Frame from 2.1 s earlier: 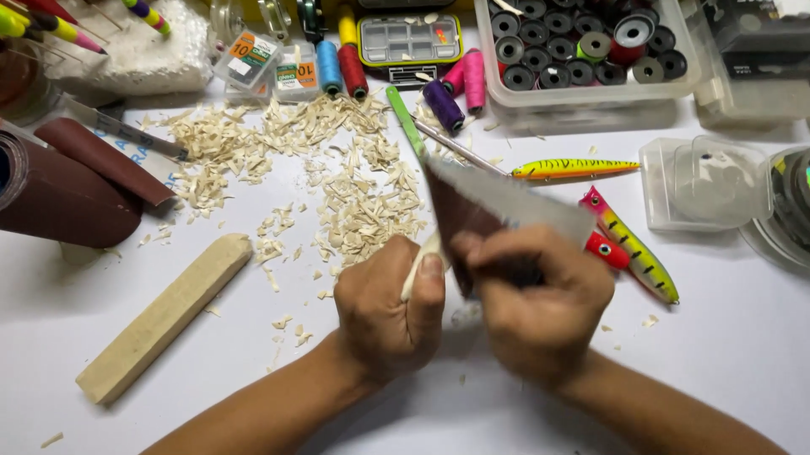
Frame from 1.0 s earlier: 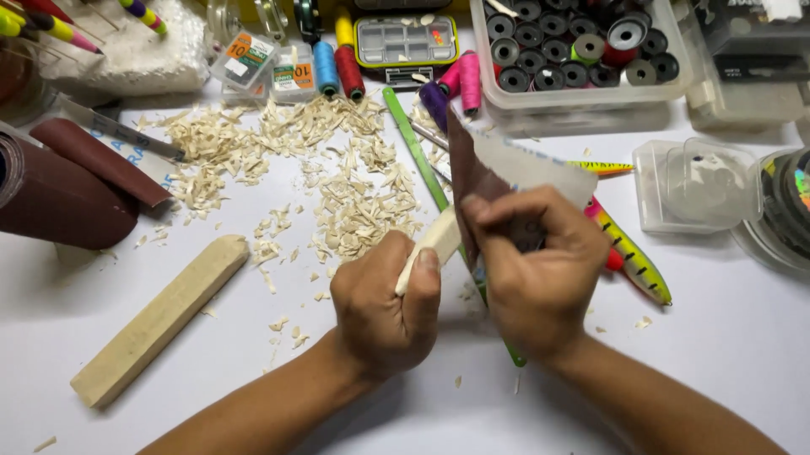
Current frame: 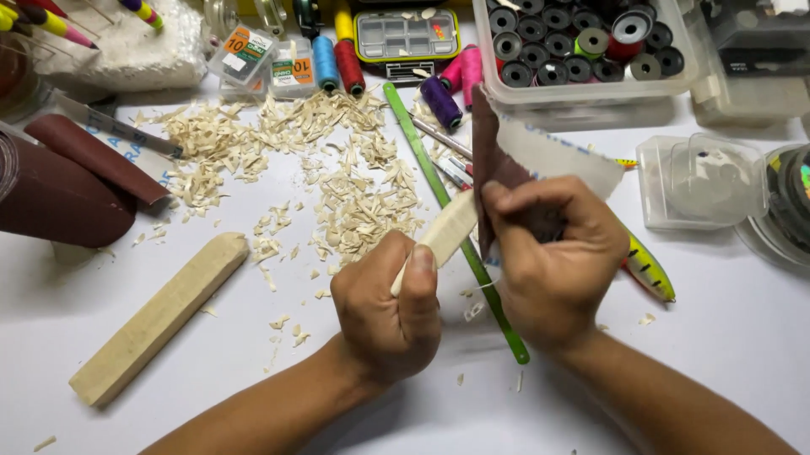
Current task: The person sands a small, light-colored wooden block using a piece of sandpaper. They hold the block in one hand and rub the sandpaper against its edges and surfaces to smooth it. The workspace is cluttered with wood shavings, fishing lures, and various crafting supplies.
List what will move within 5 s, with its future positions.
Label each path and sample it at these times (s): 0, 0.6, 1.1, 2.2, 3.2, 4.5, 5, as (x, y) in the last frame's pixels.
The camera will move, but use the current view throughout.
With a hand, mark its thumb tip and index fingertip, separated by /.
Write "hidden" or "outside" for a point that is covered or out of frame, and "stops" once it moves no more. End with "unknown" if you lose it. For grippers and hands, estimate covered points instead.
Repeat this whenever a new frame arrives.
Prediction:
small carved wooden block: (438, 240) (427, 253) (431, 250) (415, 259) (419, 261) (433, 248) (426, 253)
folded piece of maroon sandpaper: (525, 174) (509, 203) (518, 188) (479, 219) (480, 216) (494, 199) (481, 206)
right hand: (492, 190)/(505, 209) (474, 231)/(485, 253) (482, 214)/(493, 236) (459, 247)/(463, 262) (454, 244)/(466, 260) (476, 220)/(475, 228) (464, 234)/(471, 244)

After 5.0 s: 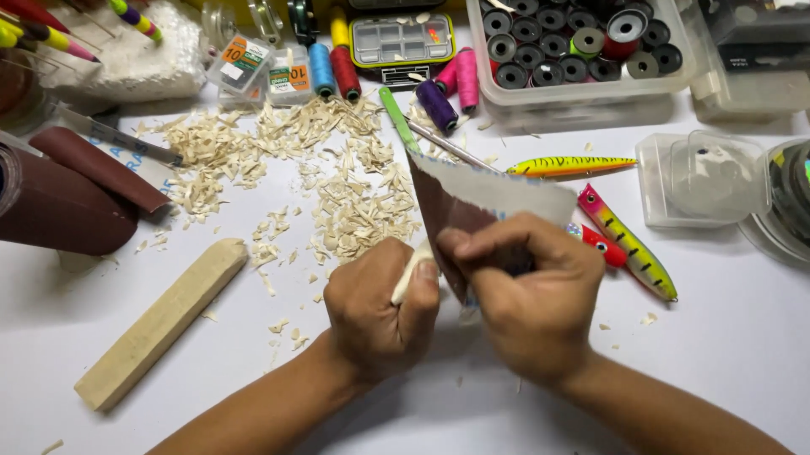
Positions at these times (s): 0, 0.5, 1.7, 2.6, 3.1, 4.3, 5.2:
small carved wooden block: (419, 262) (423, 264) (425, 260) (408, 246) (420, 227) (429, 224) (393, 172)
folded piece of maroon sandpaper: (475, 215) (482, 216) (500, 201) (410, 231) (410, 231) (410, 231) (426, 225)
left hand: (421, 267)/(402, 297) (422, 272)/(406, 301) (415, 267)/(403, 303) (379, 244)/(373, 281) (399, 222)/(384, 245) (432, 228)/(434, 205) (377, 193)/(402, 181)
right hand: (458, 242)/(464, 252) (454, 241)/(468, 265) (472, 215)/(481, 237) (490, 220)/(480, 150) (463, 222)/(454, 201) (467, 222)/(483, 190) (425, 272)/(416, 212)

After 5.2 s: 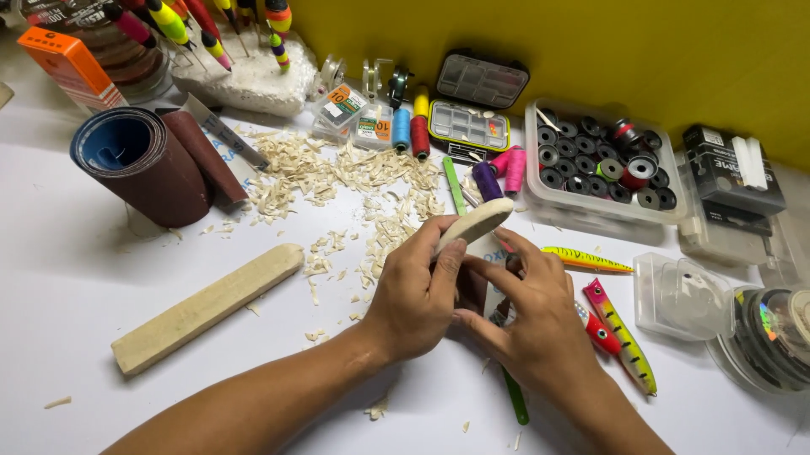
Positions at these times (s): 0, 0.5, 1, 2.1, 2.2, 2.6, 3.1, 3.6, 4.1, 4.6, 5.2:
small carved wooden block: (472, 227) (478, 234) (475, 258) (481, 304) (483, 298) (483, 306) (481, 302) (492, 295) stops
folded piece of maroon sandpaper: (487, 276) (508, 253) (526, 244) (511, 287) (516, 285) (530, 276) (525, 266) (543, 264) (547, 262) (560, 266) (537, 294)
left hand: (459, 240)/(473, 236) (469, 253)/(470, 220) (472, 284)/(459, 273) (496, 291)/(482, 325) (489, 277)/(474, 318) (488, 273)/(478, 302) (490, 272)/(471, 324) (493, 277)/(460, 318) (493, 275)/(465, 328) (490, 277)/(468, 334) (498, 282)/(472, 334)
right hand: (458, 317)/(465, 263) (513, 261)/(505, 246) (527, 269)/(539, 236) (497, 316)/(516, 245) (497, 303)/(530, 251) (508, 284)/(562, 249) (518, 268)/(564, 238) (527, 267)/(572, 246) (523, 268)/(571, 248) (534, 267)/(579, 243) (499, 305)/(557, 254)

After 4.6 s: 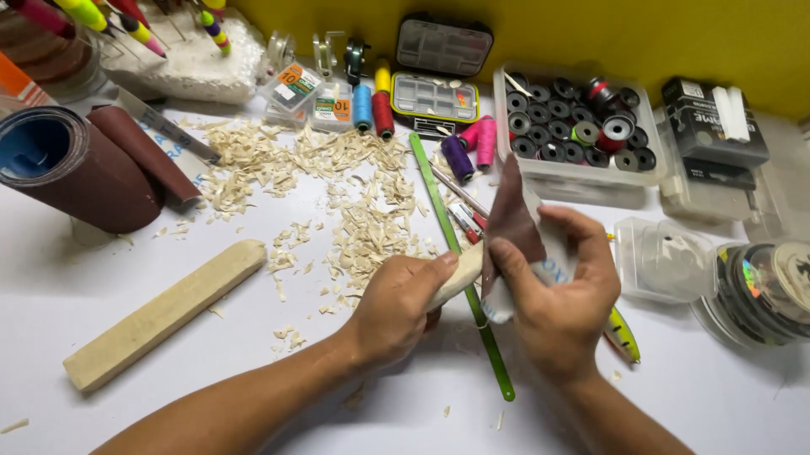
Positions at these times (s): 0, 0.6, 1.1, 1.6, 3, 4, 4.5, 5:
small carved wooden block: (457, 277) (459, 272) (460, 267) (437, 287) (447, 295) (450, 294) (444, 312) (437, 303)
folded piece of maroon sandpaper: (516, 240) (490, 274) (525, 239) (449, 259) (477, 269) (471, 260) (450, 270) (459, 272)
left hand: (454, 257)/(435, 317) (462, 261)/(437, 318) (455, 252)/(430, 309) (440, 260)/(418, 306) (443, 269)/(421, 331) (445, 272)/(435, 326) (421, 308)/(428, 314) (438, 279)/(434, 320)
right hand: (499, 242)/(544, 212) (462, 286)/(520, 226) (503, 238)/(583, 185) (461, 279)/(462, 257) (506, 308)/(496, 261) (497, 284)/(497, 251) (485, 310)/(473, 261) (503, 318)/(482, 269)

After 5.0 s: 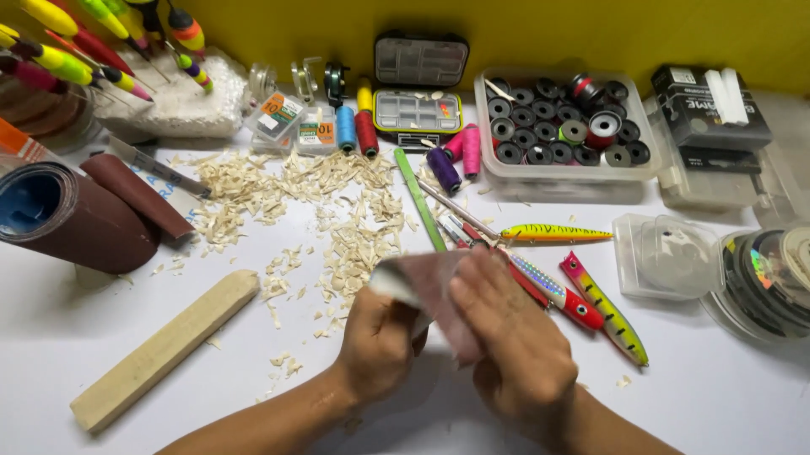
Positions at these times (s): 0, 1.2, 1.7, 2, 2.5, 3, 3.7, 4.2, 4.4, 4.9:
small carved wooden block: (424, 320) (453, 277) (408, 256) (399, 254) (365, 271) (434, 322) (512, 254) (482, 289) (472, 301) (463, 302)
folded piece of maroon sandpaper: (437, 291) (491, 237) (470, 259) (461, 280) (435, 258) (432, 271) (432, 273) (425, 296) (426, 293) (424, 287)
left hand: (424, 296)/(422, 338) (451, 284)/(424, 320) (418, 259)/(401, 244) (431, 263)/(425, 236) (401, 254)/(388, 281) (441, 317)/(435, 295) (436, 292)/(436, 299) (446, 338)/(432, 366) (444, 338)/(426, 359) (433, 360)/(437, 332)
right hand: (482, 336)/(459, 287) (508, 266)/(494, 296) (492, 252)/(498, 212) (463, 275)/(450, 269) (541, 235)/(481, 242) (422, 344)/(446, 293) (500, 259)/(502, 241) (499, 276)/(480, 265) (479, 302)/(470, 289) (466, 316)/(452, 283)

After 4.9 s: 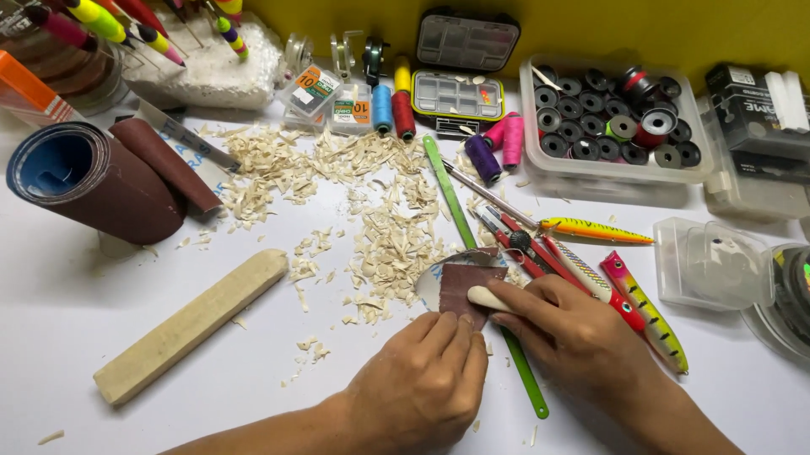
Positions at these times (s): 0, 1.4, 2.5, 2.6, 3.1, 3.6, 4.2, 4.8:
small carved wooden block: (500, 303) (499, 304) (500, 312) (487, 313) (477, 320) (475, 338) (493, 322) (471, 345)
folded piece of maroon sandpaper: (463, 286) (464, 287) (469, 325) (455, 311) (437, 293) (438, 301) (445, 313) (440, 303)
left hand: (472, 363)/(474, 333) (477, 360)/(479, 335) (454, 306)/(454, 294) (443, 301)/(441, 293) (430, 288)/(424, 325) (430, 295)/(426, 333) (422, 302)/(435, 320) (427, 294)/(414, 335)
right hand: (502, 318)/(490, 283) (492, 309)/(488, 280) (499, 326)/(489, 291) (487, 321)/(472, 285) (464, 320)/(473, 283) (462, 342)/(470, 306) (478, 318)/(480, 294) (461, 348)/(469, 310)

